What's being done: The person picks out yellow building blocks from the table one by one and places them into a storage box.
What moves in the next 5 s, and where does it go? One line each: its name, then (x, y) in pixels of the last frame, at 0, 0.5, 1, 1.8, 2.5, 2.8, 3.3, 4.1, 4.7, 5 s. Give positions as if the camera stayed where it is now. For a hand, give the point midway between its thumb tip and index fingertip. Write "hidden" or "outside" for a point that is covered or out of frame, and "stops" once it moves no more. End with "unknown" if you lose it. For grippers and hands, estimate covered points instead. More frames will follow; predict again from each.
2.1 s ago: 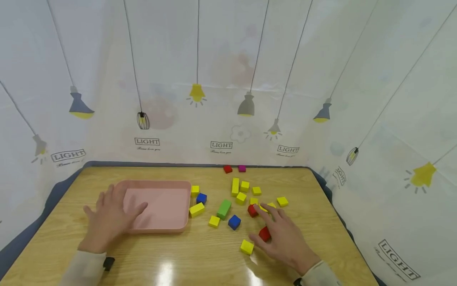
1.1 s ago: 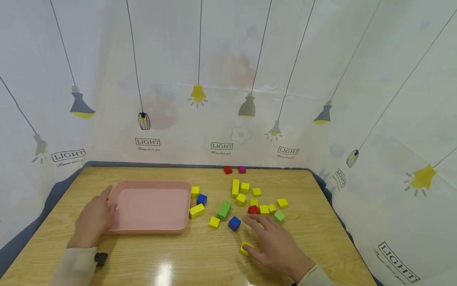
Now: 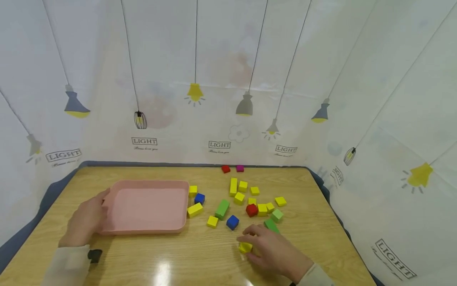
small yellow block: (245, 247) (245, 249) (240, 247) (192, 216) (167, 218) (167, 220) stops
right hand: (241, 245) (241, 248) (235, 245) (192, 216) (166, 214) (168, 214) (185, 197) (192, 189) (197, 188) (199, 184)

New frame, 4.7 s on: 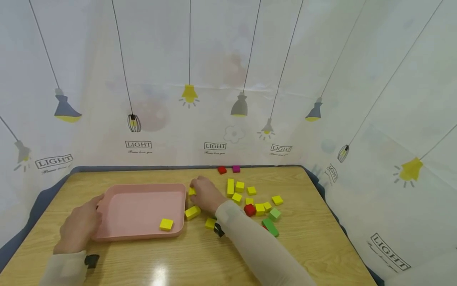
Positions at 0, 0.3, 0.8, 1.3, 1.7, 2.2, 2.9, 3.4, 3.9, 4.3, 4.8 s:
small yellow block: (191, 191) (195, 187) (184, 186) (158, 206) (140, 221) (141, 228) stops
right hand: (193, 190) (195, 185) (185, 186) (163, 203) (145, 217) (153, 215) (184, 206) (193, 208) (190, 211) (193, 212) (195, 210)

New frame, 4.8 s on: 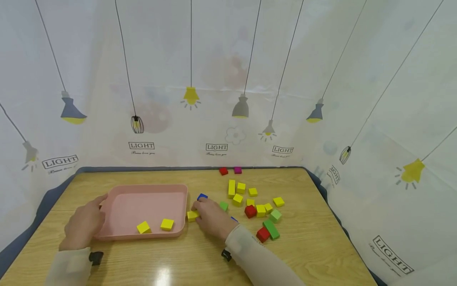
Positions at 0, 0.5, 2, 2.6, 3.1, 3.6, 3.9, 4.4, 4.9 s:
long yellow block: (193, 215) (195, 211) (165, 207) (167, 211) stops
right hand: (196, 211) (198, 208) (168, 206) (173, 204) (187, 194) (217, 187) (230, 186) stops

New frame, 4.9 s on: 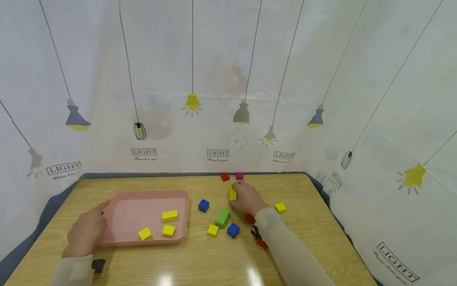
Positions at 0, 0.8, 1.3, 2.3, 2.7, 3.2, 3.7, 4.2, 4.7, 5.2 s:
long yellow block: (233, 194) (232, 194) (231, 193) (203, 196) (180, 206) (159, 220) (157, 224) stops
right hand: (232, 191) (229, 192) (228, 191) (201, 195) (179, 205) (159, 217) (156, 220) (168, 212) (190, 209) (204, 221)

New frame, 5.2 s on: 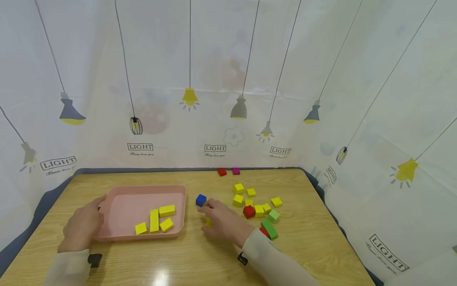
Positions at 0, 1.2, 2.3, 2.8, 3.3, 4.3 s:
small yellow block: (208, 223) (204, 226) (202, 226) (194, 219) (175, 213) (173, 217)
right hand: (201, 216) (205, 225) (203, 224) (193, 216) (177, 212) (179, 214)

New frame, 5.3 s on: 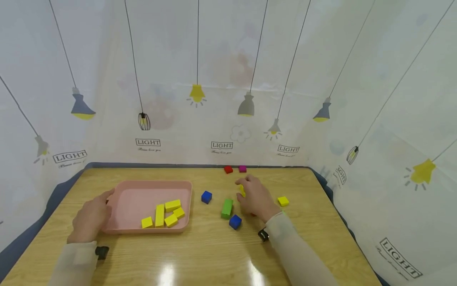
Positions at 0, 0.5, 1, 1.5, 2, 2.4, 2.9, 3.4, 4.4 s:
small yellow block: (244, 198) (244, 198) (243, 197) (242, 196) (240, 193) (232, 191) (215, 187) (194, 185) (183, 197)
right hand: (236, 188) (241, 193) (242, 194) (240, 195) (238, 192) (230, 188) (213, 185) (193, 184) (191, 188)

